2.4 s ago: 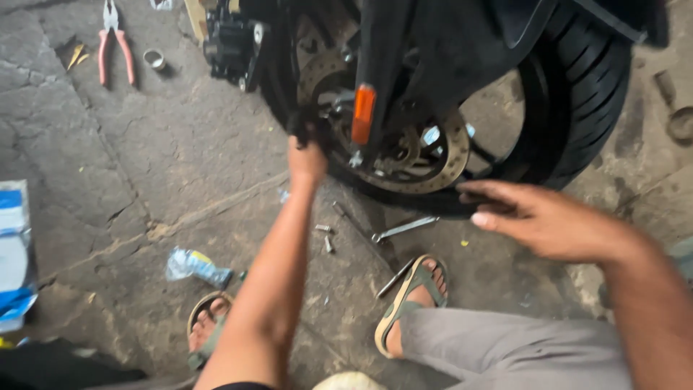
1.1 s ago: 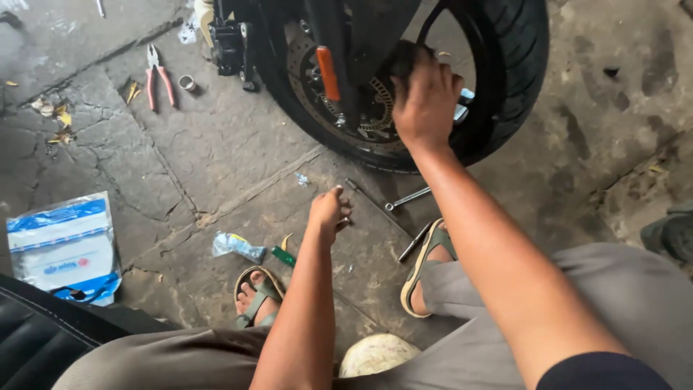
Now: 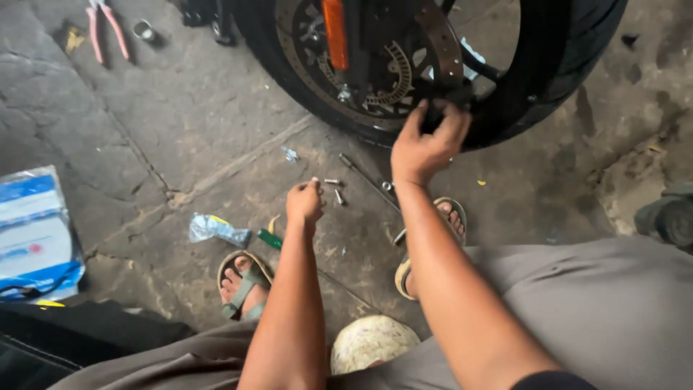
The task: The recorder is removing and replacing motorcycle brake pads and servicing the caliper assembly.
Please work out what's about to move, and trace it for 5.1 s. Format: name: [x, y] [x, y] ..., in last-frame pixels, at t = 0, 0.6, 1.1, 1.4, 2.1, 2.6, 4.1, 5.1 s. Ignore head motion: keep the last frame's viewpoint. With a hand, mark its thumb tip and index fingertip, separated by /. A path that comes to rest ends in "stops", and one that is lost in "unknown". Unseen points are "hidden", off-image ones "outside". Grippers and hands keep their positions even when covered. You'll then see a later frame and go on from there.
black cleaning rag: [442, 104] [352, 125] [355, 124] [364, 252] [338, 276] stops
black brake caliper: [204, 13] [204, 13] [204, 13] [204, 13] outside outside outside outside
left hand: [316, 179]/[320, 185] [308, 168]/[314, 172] [305, 161]/[311, 163] [232, 85]/[204, 81] outside outside outside outside
right hand: [425, 100]/[439, 103] [366, 111]/[371, 119] [375, 111]/[378, 104] [369, 245]/[372, 233] [373, 275]/[346, 216] [376, 261]/[352, 204] outside outside

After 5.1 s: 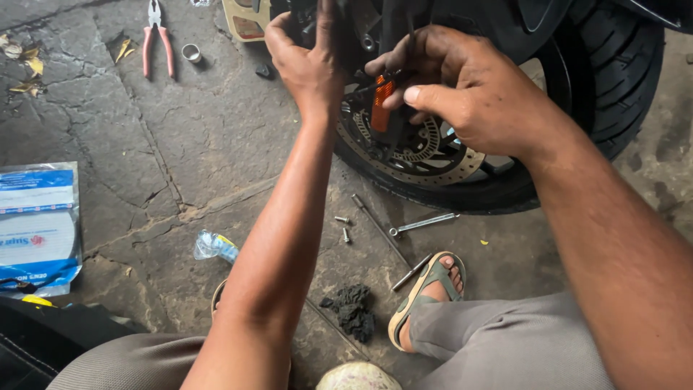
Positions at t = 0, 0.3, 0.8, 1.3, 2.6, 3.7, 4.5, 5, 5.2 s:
black brake caliper: [323, 30] [324, 27] [319, 30] [316, 24] [312, 18] [318, 15] [318, 20] [314, 25] [316, 26]
left hand: [326, 7]/[299, 18] [336, 10]/[297, 20] [309, 2]/[299, 10] [325, 4]/[292, 18] [314, 3]/[301, 12] [318, 12]/outside [321, 19]/[303, 4] [315, 25]/[299, 19] [321, 32]/[297, 15]
right hand: [410, 93]/[380, 70] [413, 95]/[382, 70] [434, 78]/[385, 63] [434, 75]/[378, 62] [425, 69]/[377, 55] [419, 60]/[375, 57] [419, 58]/[374, 58] [428, 56]/[383, 59] [429, 50]/[382, 58]

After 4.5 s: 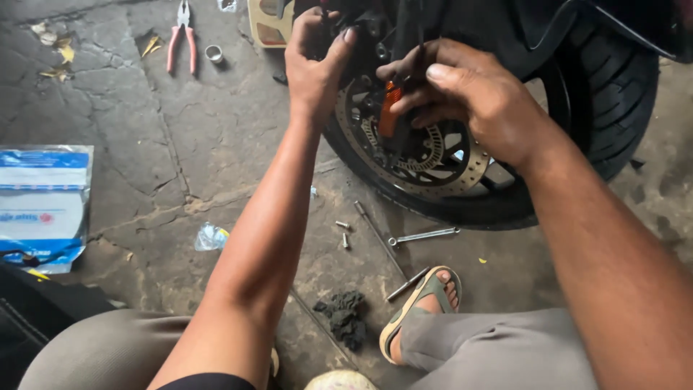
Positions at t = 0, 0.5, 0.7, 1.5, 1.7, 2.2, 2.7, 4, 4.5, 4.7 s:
black brake caliper: [346, 35] [342, 39] [344, 40] [337, 32] [305, 14] [331, 73] [366, 136] [384, 154] [374, 154] [369, 166]
left hand: [350, 34]/[335, 20] [343, 39]/[329, 34] [349, 46]/[328, 29] [348, 22]/[336, 14] [302, 6]/outside outside/[349, 21] [343, 31]/[377, 89] [372, 224]/[329, 84] [346, 271]/[330, 76] [348, 266]/[335, 84]
right hand: [437, 71]/[396, 70] [445, 70]/[404, 71] [446, 65]/[403, 70] [430, 65]/[393, 71] [436, 74]/[397, 49] [384, 140]/[426, 51] [383, 196]/[367, 133] [429, 188]/[395, 117] [416, 176]/[383, 124] [404, 179]/[368, 128]

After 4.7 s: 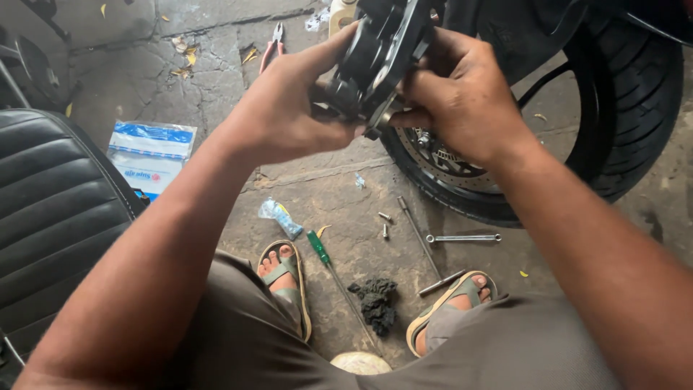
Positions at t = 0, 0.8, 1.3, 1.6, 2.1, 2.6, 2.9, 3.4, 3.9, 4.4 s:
black brake caliper: [379, 63] [367, 70] [323, 56] [325, 60] [322, 49] [340, 33] [359, 41] [377, 33] [383, 41] [384, 43]
left hand: [362, 127]/[364, 16] [327, 152]/[316, 25] [300, 114]/[306, 34] [319, 112]/[307, 23] [333, 59]/[302, 37] [359, 27]/[350, 32] [379, 29]/[358, 26] [386, 4]/[385, 8] [401, 4]/[402, 27] [407, 13]/[393, 45]
right hand: [397, 67]/[382, 47] [392, 95]/[374, 76] [330, 90]/[330, 42] [327, 88]/[323, 41] [322, 88]/[343, 41] [365, 89]/[390, 57] [366, 119]/[427, 90] [346, 101]/[391, 87] [353, 86]/[393, 73] [356, 93]/[381, 80]

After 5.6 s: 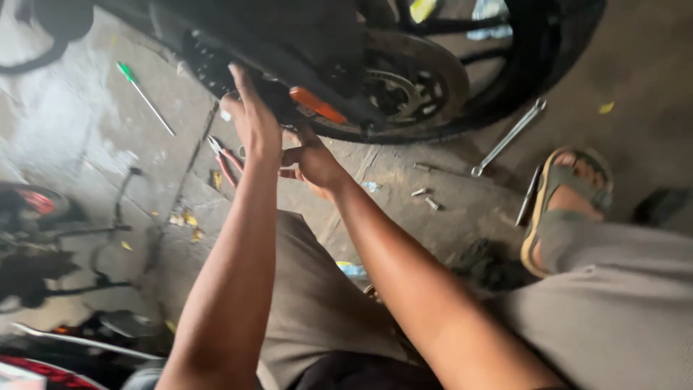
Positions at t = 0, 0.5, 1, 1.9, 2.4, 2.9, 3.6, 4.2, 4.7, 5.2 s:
black brake caliper: [260, 95] [271, 95] [283, 94] [302, 97] [306, 98] [306, 102] [304, 103] [311, 106] [286, 134] [284, 154]
right hand: [281, 160]/[282, 116] [333, 144]/[339, 125] [304, 108]/[356, 125] [329, 121]/[366, 136] [334, 118]/[369, 132] [332, 119]/[375, 132] [331, 112]/[377, 127] [330, 115]/[373, 128] [317, 147]/[338, 135] [309, 223]/[243, 133]

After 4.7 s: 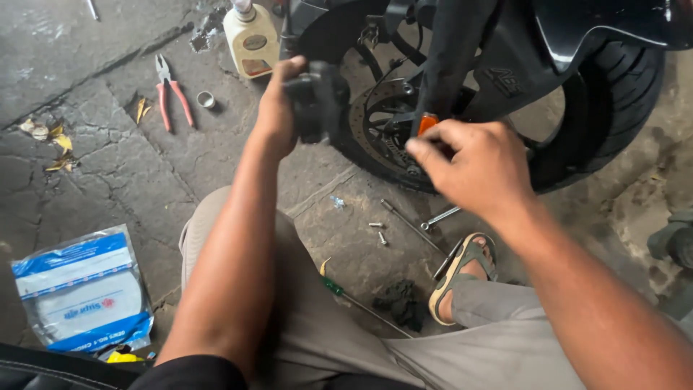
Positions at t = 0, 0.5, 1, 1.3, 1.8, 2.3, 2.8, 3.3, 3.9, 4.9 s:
black brake caliper: [316, 102] [389, 133] [392, 131] [398, 131] [383, 132] [393, 139] [393, 141] [390, 134] [381, 124] [426, 123]
left hand: [294, 62]/[316, 70] [362, 87]/[419, 112] [365, 87]/[426, 136] [359, 82]/[421, 123] [353, 95]/[410, 114] [360, 95]/[416, 123] [357, 103]/[408, 120] [352, 101]/[398, 123] [346, 87]/[406, 101] [435, 174]/[404, 41]
right hand: [412, 141]/[426, 138] [398, 210]/[422, 102] [415, 200]/[418, 131] [412, 185]/[430, 125] [409, 195]/[419, 117] [396, 213]/[421, 126] [407, 204]/[432, 117] [417, 200]/[447, 115] [419, 195]/[462, 101] [427, 176]/[428, 105]

